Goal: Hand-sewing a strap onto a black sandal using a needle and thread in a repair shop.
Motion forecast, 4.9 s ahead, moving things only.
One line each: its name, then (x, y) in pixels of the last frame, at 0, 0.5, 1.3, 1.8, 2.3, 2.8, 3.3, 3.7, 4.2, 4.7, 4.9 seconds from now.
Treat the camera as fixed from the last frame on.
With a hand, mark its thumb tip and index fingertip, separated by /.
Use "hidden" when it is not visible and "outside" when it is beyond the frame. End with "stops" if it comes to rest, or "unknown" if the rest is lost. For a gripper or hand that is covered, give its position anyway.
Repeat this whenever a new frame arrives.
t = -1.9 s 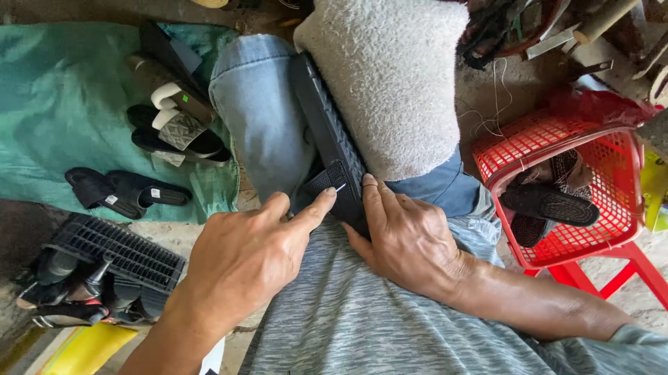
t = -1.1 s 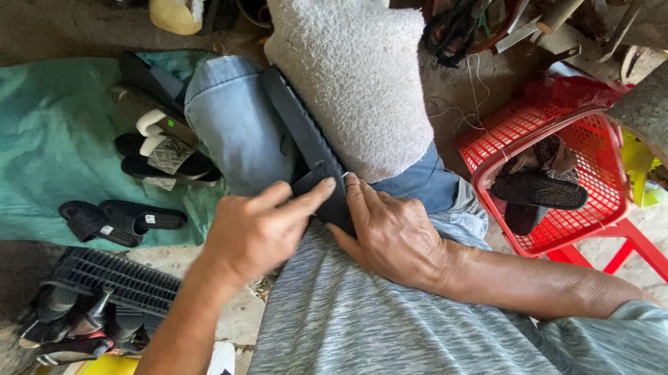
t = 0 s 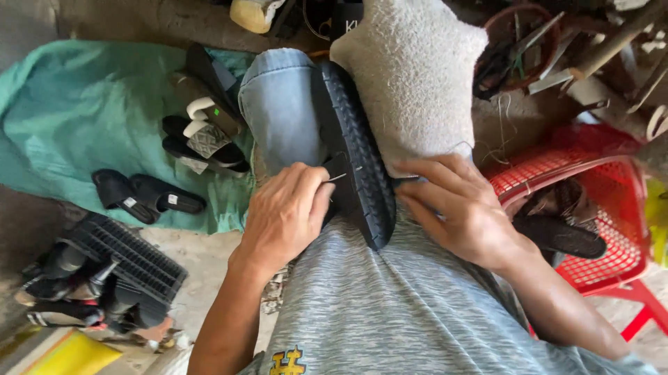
black slide sandal: (355, 154) (351, 154) (341, 144) (341, 135) (353, 145) (354, 149) (357, 148) (355, 154) (356, 149) stops
sewing awl needle: (326, 181) (332, 178) (338, 174) (316, 176) (275, 207) (279, 199) (345, 185) (330, 227) (339, 199) (333, 195) (316, 201)
thin black thread: (459, 146) (421, 154) (367, 166) hidden hidden hidden (346, 151) (338, 203) (337, 160) (335, 174) (334, 179)
left hand: (328, 184)/(322, 185) (340, 180)/(326, 185) (347, 180)/(334, 181) (349, 194)/(307, 184) (307, 219)/(269, 215) (311, 185)/(311, 188) (335, 176)/(341, 173) (349, 225)/(336, 243) (338, 182)/(342, 169) (348, 180)/(348, 182) (342, 198)/(348, 199)
right hand: (405, 199)/(401, 191) (391, 203)/(391, 192) (381, 183)/(367, 162) (388, 170)/(369, 171) (403, 193)/(391, 185) (448, 238)/(444, 240) (363, 229)/(385, 164) (367, 236)/(380, 179) stops

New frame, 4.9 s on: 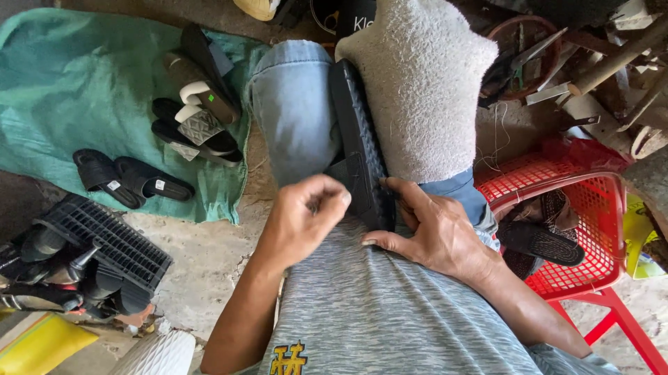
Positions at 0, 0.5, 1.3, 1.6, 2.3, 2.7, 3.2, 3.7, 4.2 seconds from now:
sewing awl needle: (319, 202) (344, 214) (293, 229) (246, 238) (289, 231) (311, 225) (334, 215) (308, 186) (352, 194)
thin black thread: (339, 181) (336, 194) (346, 194) (334, 196) (319, 179) (329, 226) (343, 232) (403, 178) (303, 171)
left hand: (346, 201)/(352, 202) (353, 205)/(332, 216) (324, 230)/(332, 226) (281, 240)/(283, 235) (322, 212)/(314, 223) (340, 201)/(344, 195) (356, 197)/(365, 191) (297, 204)/(303, 186) (324, 219)/(348, 194)
right hand: (369, 244)/(385, 182) (370, 244)/(386, 182) (402, 207)/(410, 204) (488, 222)/(517, 239) (392, 188)/(398, 183) (395, 187)/(388, 167) (407, 206)/(399, 192) (362, 249)/(395, 169) (379, 231)/(395, 183)

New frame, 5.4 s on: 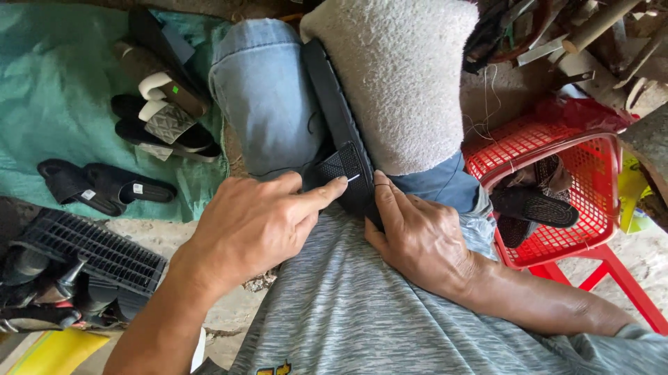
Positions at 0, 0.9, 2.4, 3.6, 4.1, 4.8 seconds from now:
sewing awl needle: (344, 182) (338, 184) (327, 183) (265, 211) (312, 197) (296, 230)
left hand: (313, 207)/(344, 180) (320, 190)/(349, 172) (337, 189)/(314, 192) (307, 212)/(275, 211) (312, 193)/(307, 180) (321, 228)/(308, 239)
right hand: (370, 215)/(377, 174) (356, 223)/(372, 177) (369, 189)/(362, 172) (423, 213)/(410, 211) (442, 273)/(421, 273) (348, 223)/(376, 190)

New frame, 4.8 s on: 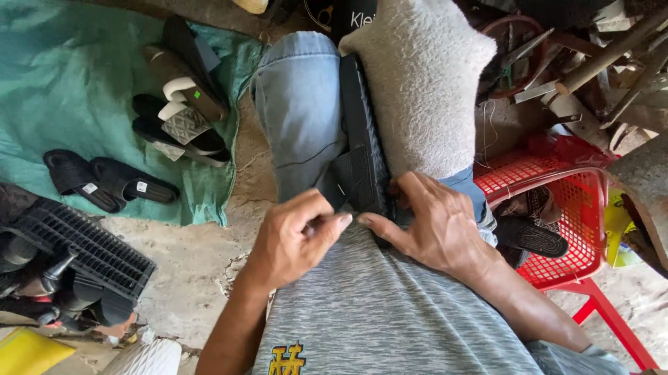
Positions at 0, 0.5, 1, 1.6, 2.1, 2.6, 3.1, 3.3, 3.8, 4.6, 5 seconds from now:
sewing awl needle: (317, 222) (316, 195) (357, 193) (291, 241) (272, 210) hidden hidden hidden (341, 224) (386, 209) (386, 207)
thin black thread: (308, 160) (350, 188) hidden hidden (300, 186) (355, 192) (344, 242) (353, 242) (379, 222) (415, 194) (414, 193)
left hand: (342, 221)/(327, 232) (340, 187)/(324, 190) (342, 177)/(370, 163) (305, 248)/(302, 248) (296, 199)/(287, 167) (345, 218)/(351, 207) (360, 219)/(374, 206) (367, 217)/(385, 202) (346, 225)/(355, 212) (356, 230)/(382, 212) (352, 228)/(382, 209)
right hand: (365, 220)/(392, 193) (368, 220)/(407, 226) (373, 226)/(414, 233) (381, 228)/(417, 224) (512, 164)/(502, 173) (403, 183)/(400, 177) (396, 194)/(395, 186) (411, 204)/(401, 202) (412, 221)/(409, 214) (403, 233)/(408, 185) (401, 234)/(410, 185)

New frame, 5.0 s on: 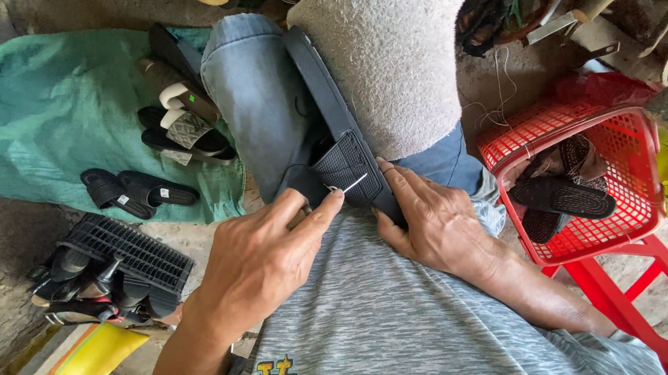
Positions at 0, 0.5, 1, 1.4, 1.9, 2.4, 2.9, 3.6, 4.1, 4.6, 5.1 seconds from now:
black slide sandal: (339, 128) (328, 131) (332, 131) (329, 122) (328, 140) (327, 143) (330, 139) (307, 123) (330, 129) (329, 134) (329, 134)
sewing awl needle: (344, 191) (329, 189) (338, 177) (336, 177) (294, 183) (305, 181) (314, 178) (307, 174) (257, 188) (258, 201) (316, 172)
thin black thread: (388, 170) (372, 175) (374, 171) (376, 168) hidden hidden hidden hidden hidden hidden (312, 128)
left hand: (311, 217)/(338, 194) (293, 224)/(327, 190) (304, 198)/(341, 177) (325, 184)/(358, 164) (282, 180)/(288, 178) (286, 182)/(297, 181) (321, 187)/(308, 179) (322, 187)/(294, 174) (279, 200)/(248, 190) (294, 196)/(286, 201) (311, 159)/(313, 158)
right hand: (380, 215)/(383, 161) (365, 214)/(370, 164) (368, 217)/(372, 163) (370, 209)/(377, 160) (473, 133)/(466, 148) (358, 186)/(352, 153) (367, 204)/(355, 195) (351, 175)/(331, 163) (383, 179)/(373, 174) (431, 202)/(415, 197) (418, 183)/(409, 177)

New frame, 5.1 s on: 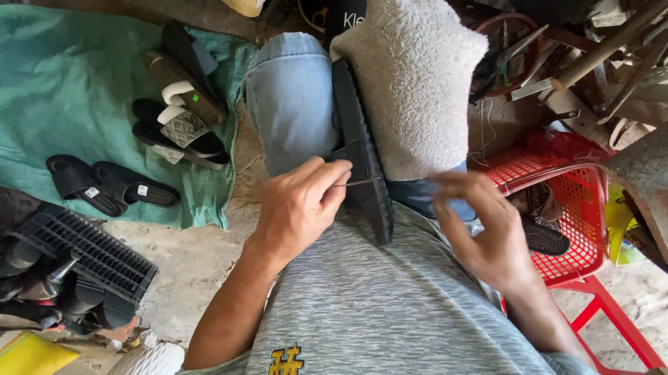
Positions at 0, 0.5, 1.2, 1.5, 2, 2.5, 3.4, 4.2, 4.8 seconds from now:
black slide sandal: (362, 152) (362, 153) (364, 153) (364, 153) (364, 153) (370, 147) (375, 145) (363, 147) (359, 145)
sewing awl needle: (347, 184) (276, 249) (288, 251) (312, 251) (311, 242) (305, 193) (377, 205) (359, 210) (351, 207)
thin black thread: (350, 144) (342, 195) (349, 234) (352, 253) (414, 209) (309, 174) (412, 189) (396, 190) (390, 193)
left hand: (343, 172)/(347, 172) (301, 251)/(300, 260) (326, 262)/(326, 260) (344, 258)/(352, 262) (347, 248)/(346, 253) (307, 223)/(313, 189) (343, 232)/(373, 205) (329, 236)/(354, 210) (315, 234)/(348, 209)
right hand: (440, 205)/(432, 199) (397, 199)/(394, 184) (460, 238)/(481, 266) (411, 192)/(394, 172) (419, 223)/(408, 212) (394, 222)/(400, 180) (394, 234)/(410, 183) (373, 223)/(395, 183) (373, 229)/(390, 186)

